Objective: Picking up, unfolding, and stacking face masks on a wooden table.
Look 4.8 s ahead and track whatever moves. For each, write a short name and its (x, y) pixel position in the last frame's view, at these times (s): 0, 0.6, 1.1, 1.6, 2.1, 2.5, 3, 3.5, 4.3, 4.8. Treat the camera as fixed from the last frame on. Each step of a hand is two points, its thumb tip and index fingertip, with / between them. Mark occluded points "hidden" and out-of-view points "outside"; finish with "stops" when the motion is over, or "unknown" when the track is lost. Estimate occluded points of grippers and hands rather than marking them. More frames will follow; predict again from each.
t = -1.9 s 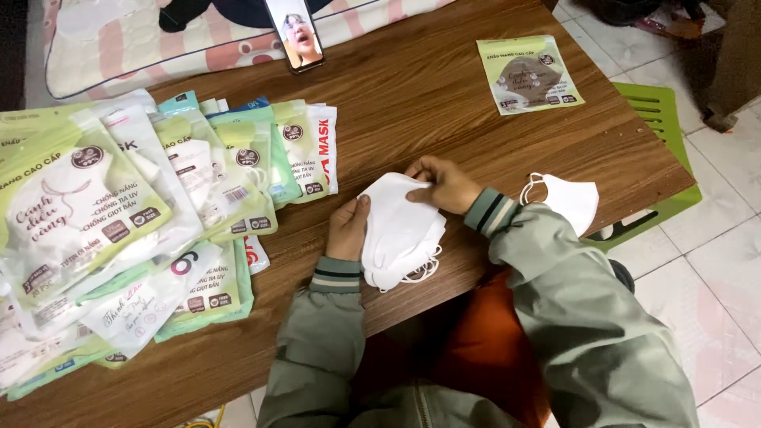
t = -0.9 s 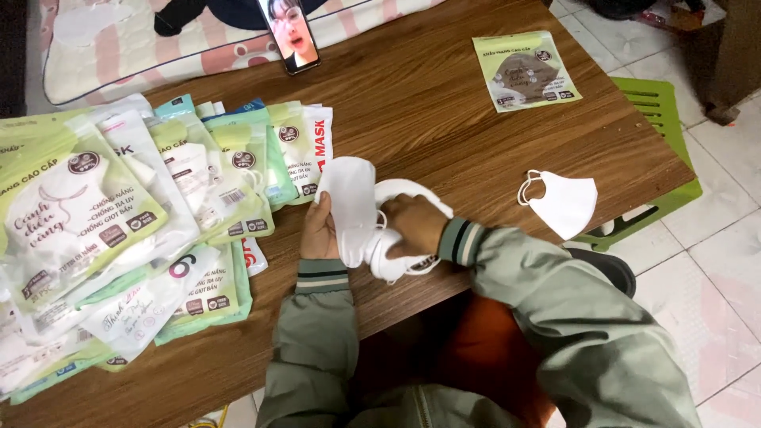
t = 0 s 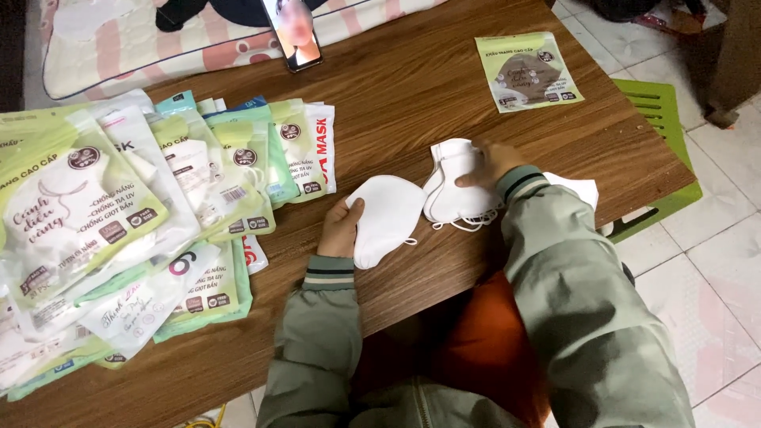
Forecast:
white face mask stack: (385, 216) (386, 217) (385, 218) (383, 217) (372, 228) (391, 226) (393, 219) (383, 213) (387, 219) (387, 219)
white face mask: (461, 182) (461, 182) (461, 182) (459, 178) (408, 207) (395, 222) (395, 216) (383, 213) (387, 219) (387, 219)
left hand: (361, 195)/(370, 194) (362, 197)/(368, 194) (361, 196)/(368, 195) (360, 197)/(366, 196) (360, 193)/(370, 190) (369, 192)/(383, 196) (376, 208)/(372, 185) (371, 201)/(372, 189) stops
right hand: (452, 179)/(473, 143) (456, 181)/(478, 152) (460, 182)/(478, 156) (477, 148)/(473, 133) (413, 173)/(413, 160) (390, 190)/(392, 182) (394, 195)/(393, 182) (371, 224)/(362, 217) (454, 165)/(457, 146) (461, 190)/(478, 162)

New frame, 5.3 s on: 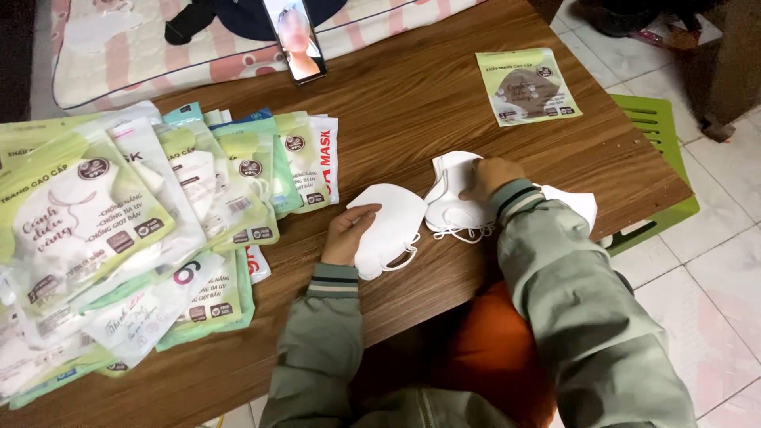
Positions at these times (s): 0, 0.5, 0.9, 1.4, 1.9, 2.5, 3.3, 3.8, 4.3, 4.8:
white face mask stack: (386, 227) (385, 228) (382, 227) (391, 244) (390, 233) (391, 233) (389, 234) (383, 247) (398, 242) (392, 229)
white face mask: (459, 191) (453, 200) (435, 216) (381, 250) (379, 241) (385, 243) (382, 243) hidden hidden hidden
white face mask: hidden hidden hidden (463, 194) (463, 194) (463, 194) (460, 198) (415, 214) (401, 240) (392, 228)
left hand: (372, 211)/(376, 204) (373, 210)/(377, 205) (369, 206)/(373, 203) (390, 215)/(389, 222) (374, 206)/(378, 213) (374, 209)/(378, 218) (373, 208)/(378, 216) (374, 205)/(380, 211) (392, 217)/(393, 223) (377, 216)/(360, 186)
right hand: (462, 196)/(480, 174) (460, 198)/(480, 177) (459, 189)/(458, 178) (388, 216)/(390, 207) (461, 201)/(480, 173) (462, 199)/(481, 169) (478, 172)/(483, 158) (429, 182)/(429, 171) (395, 212)/(395, 207) (453, 189)/(475, 159)

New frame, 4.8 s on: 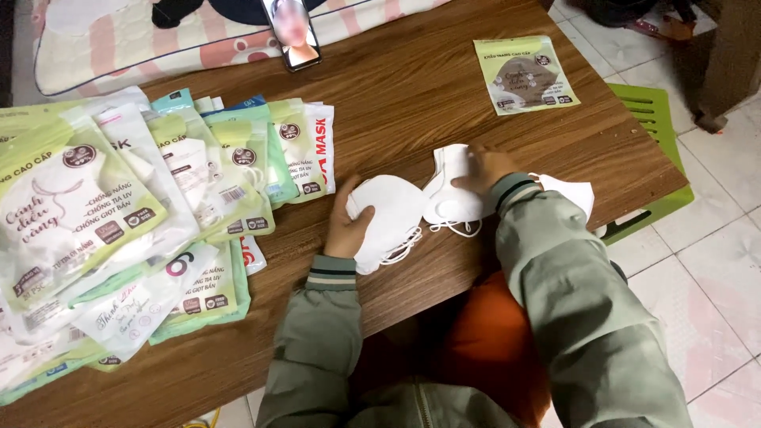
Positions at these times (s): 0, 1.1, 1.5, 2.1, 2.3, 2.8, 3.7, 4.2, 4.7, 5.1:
white face mask stack: (388, 219) (388, 225) (386, 224) (378, 226) (376, 233) (393, 224) (389, 220) (390, 227) (394, 230) (397, 232)
white face mask: (389, 216) (385, 222) (382, 223) (368, 223) hidden hidden hidden hidden hidden hidden
white face mask: (457, 184) (457, 184) (453, 187) (418, 196) (393, 219) (390, 219) (387, 213) hidden hidden hidden
white face mask: hidden hidden hidden hidden (473, 165) (460, 196) (471, 136) (407, 216) (399, 224) (401, 226)
left hand: (372, 206)/(355, 176) (374, 210)/(377, 199) (374, 208)/(376, 198) (363, 195)/(375, 197) (361, 192)/(379, 198) (375, 203)/(377, 206) (366, 200)/(369, 197) (372, 200)/(382, 198) (381, 207)/(390, 213) (385, 207)/(395, 202)
right hand: (449, 178)/(470, 149) (465, 181)/(472, 160) (465, 185)/(483, 165) (445, 155)/(448, 147) (407, 187)/(410, 181) (433, 175)/(439, 157) (490, 113)/(495, 101) (407, 187)/(408, 182) (397, 191)/(400, 183) (394, 194)/(395, 183)

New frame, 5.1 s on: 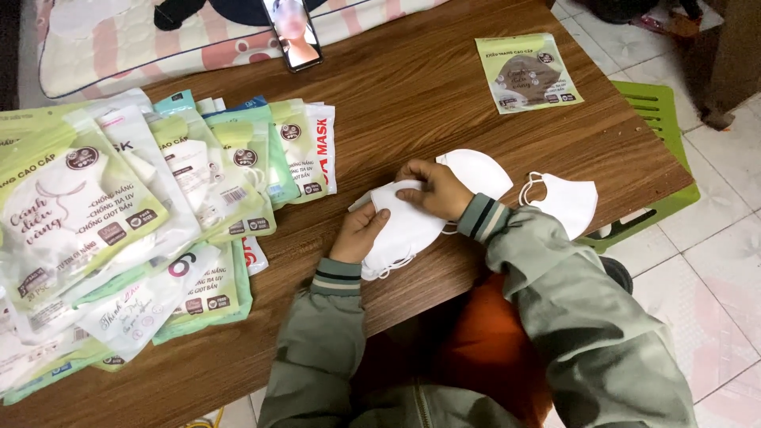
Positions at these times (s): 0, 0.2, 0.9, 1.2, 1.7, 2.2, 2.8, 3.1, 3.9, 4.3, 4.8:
white face mask stack: (398, 231) (397, 225) (387, 216) (390, 218) stops
white face mask: (402, 225) (399, 219) (387, 207) (392, 209) (392, 211) (390, 212) hidden hidden hidden hidden hidden
white face mask: (479, 171) (479, 171) (479, 171) (479, 171) (464, 192) (458, 152) (404, 218) (399, 221) (399, 216) (394, 213) (392, 217)
left hand: (387, 206)/(396, 200) (380, 205)/(384, 199) (363, 197)/(367, 189) (372, 199)/(370, 188) (371, 199)/(369, 186) (366, 198)/(369, 190) (377, 199)/(386, 201) (379, 203)/(389, 209) (378, 214)/(363, 181) (379, 211)/(376, 192) (379, 212)/(379, 193)
right hand: (395, 193)/(396, 181) (406, 176)/(407, 161) (448, 188)/(470, 153) (452, 188)/(472, 163) (474, 179)/(479, 155) (465, 154)/(475, 136) (404, 195)/(407, 182) (401, 196)/(404, 183) (403, 176)/(405, 172) (453, 195)/(472, 163) (452, 192)/(472, 160)

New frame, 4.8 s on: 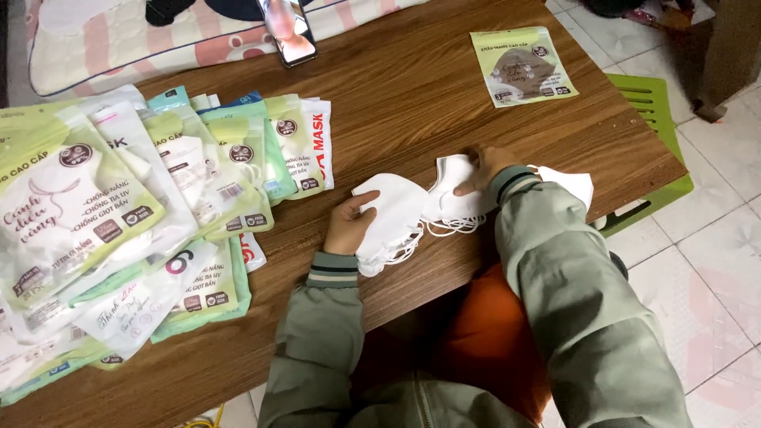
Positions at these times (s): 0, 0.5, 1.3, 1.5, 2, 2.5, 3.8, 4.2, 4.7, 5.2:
white face mask: (459, 189) (450, 191) (433, 201) (436, 201) (444, 206) hidden (405, 224) (395, 229) (392, 216) (384, 204)
white face mask: hidden hidden hidden hidden hidden hidden hidden (476, 188) (476, 188) (460, 199)
left hand: (375, 209)/(375, 190) (375, 209)/(377, 190) (376, 208)/(379, 189) (375, 208)/(378, 190) (376, 210)/(378, 191) (375, 198)/(376, 191) (372, 204)/(380, 209) (389, 203)/(391, 207) (378, 203)/(350, 166) (368, 204)/(368, 190)
right hand: (448, 188)/(468, 156) (469, 164)/(475, 152) (462, 166)/(469, 163) (463, 164)/(471, 162) (466, 172)/(471, 164) (448, 146)/(447, 133) (401, 185)/(402, 179) (384, 197)/(385, 181) (391, 198)/(394, 174) (452, 189)/(465, 160)

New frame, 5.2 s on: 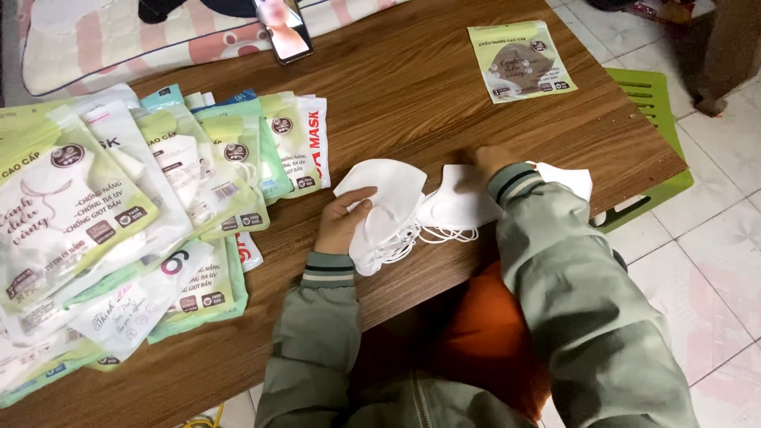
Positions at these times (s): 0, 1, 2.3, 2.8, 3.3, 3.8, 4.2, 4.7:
white face mask stack: (382, 214) (384, 217) (389, 221) (390, 213) (392, 213) (386, 225) (385, 241) (390, 244)
white face mask: (460, 196) (449, 137) (392, 215) (394, 206) (393, 205) hidden hidden hidden
white face mask: hidden (458, 202) (458, 202) (451, 198) (470, 160) (398, 219) (387, 239) (394, 239)
left hand: (367, 201)/(368, 188) (377, 199)/(381, 192) (373, 194)/(376, 193) (377, 189)/(379, 188) (384, 191)/(386, 191) (369, 193)/(378, 201) (383, 220)/(384, 224) (377, 222)/(380, 234)
right hand: (452, 185)/(466, 157) (475, 110)/(478, 101) (456, 203)/(480, 181) (455, 201)/(471, 182) (486, 158)/(493, 145) (405, 199)/(414, 194) (384, 214)/(385, 208) (425, 214)/(424, 198)

